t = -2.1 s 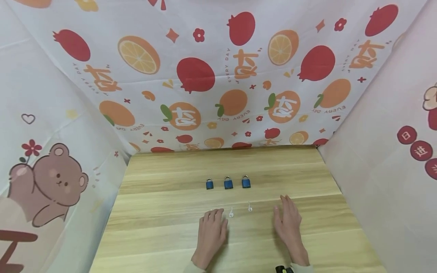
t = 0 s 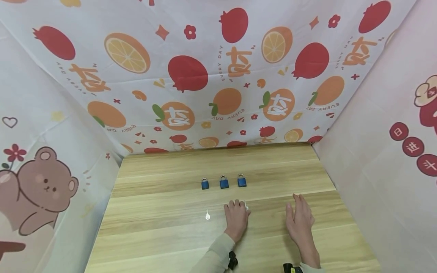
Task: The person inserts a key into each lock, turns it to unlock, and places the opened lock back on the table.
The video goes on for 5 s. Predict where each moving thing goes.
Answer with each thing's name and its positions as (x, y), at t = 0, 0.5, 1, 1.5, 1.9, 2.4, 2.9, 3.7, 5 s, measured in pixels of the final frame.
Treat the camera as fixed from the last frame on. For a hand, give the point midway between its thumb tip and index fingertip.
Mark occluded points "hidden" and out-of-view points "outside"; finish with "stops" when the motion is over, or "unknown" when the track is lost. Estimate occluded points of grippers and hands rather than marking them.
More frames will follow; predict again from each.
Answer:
small silver key: (247, 208) (247, 208) (246, 205) (246, 203) (246, 201) (245, 199) (246, 200) (246, 203) (237, 187)
left hand: (235, 210) (234, 209) (232, 208) (232, 208) (232, 208) (229, 204) (229, 205) (234, 208) (226, 189)

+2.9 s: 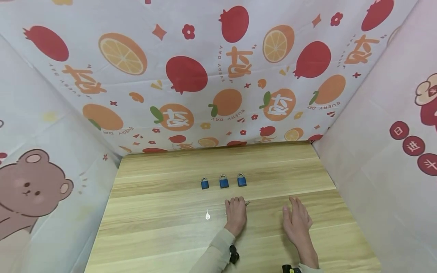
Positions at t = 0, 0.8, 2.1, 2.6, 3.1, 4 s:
small silver key: (247, 202) (248, 205) (239, 190) (239, 188) (242, 186) (245, 187)
left hand: (230, 207) (235, 210) (227, 192) (227, 189) (230, 188) (232, 190)
right hand: (277, 203) (280, 206) (264, 186) (252, 183) (239, 182) (233, 188)

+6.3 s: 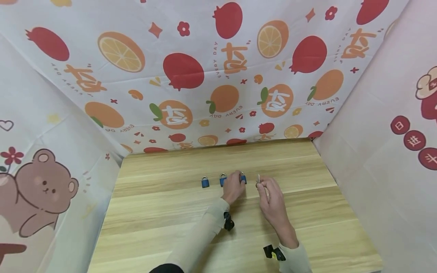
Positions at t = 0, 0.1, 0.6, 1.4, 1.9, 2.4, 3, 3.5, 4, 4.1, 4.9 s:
blue padlock: (243, 179) (243, 179) (244, 176) (243, 176) (244, 176) (244, 177) (242, 177) (233, 171) (225, 167) stops
left hand: (232, 179) (233, 178) (233, 177) (231, 177) (232, 178) (234, 180) (231, 179) (221, 170) (212, 167) stops
right hand: (247, 188) (247, 189) (252, 193) (254, 194) (252, 195) (252, 196) (253, 194) (249, 193) (245, 193) (244, 192) (239, 192)

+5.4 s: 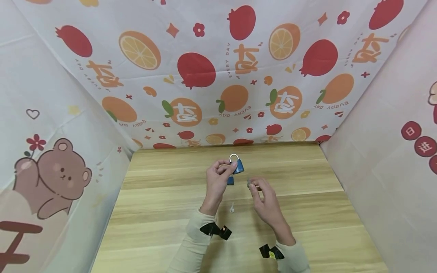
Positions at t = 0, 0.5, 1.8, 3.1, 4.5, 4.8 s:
left hand: (222, 164) (224, 164) (227, 166) (228, 166) (233, 168) (233, 168)
right hand: (238, 188) (233, 187) (231, 184) (231, 181) (232, 183) (232, 184)

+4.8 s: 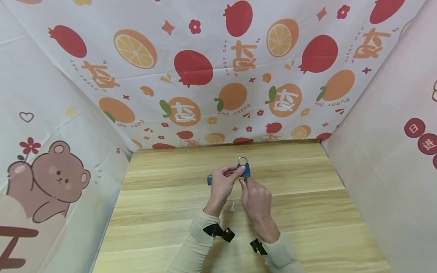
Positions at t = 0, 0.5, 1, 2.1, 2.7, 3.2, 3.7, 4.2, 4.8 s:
left hand: (232, 168) (231, 168) (231, 168) (230, 168) (231, 169) (230, 158) (233, 158) (230, 159) (229, 161)

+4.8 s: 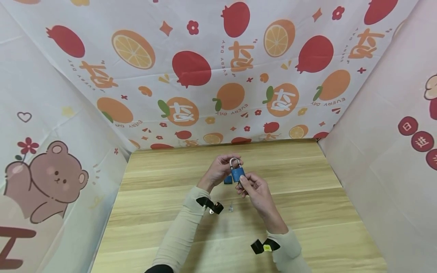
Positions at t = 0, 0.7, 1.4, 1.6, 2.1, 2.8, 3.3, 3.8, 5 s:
blue padlock: (238, 173) (239, 174) (238, 175) (238, 175) (238, 175) (239, 175) (239, 176) (239, 176) (248, 168)
small silver key: (240, 185) (241, 186) (240, 187) (240, 187) (240, 187) (240, 187) (240, 187) (240, 188) (248, 180)
right hand: (228, 179) (229, 181) (228, 182) (228, 182) (228, 181) (228, 182) (229, 182) (229, 182) (237, 174)

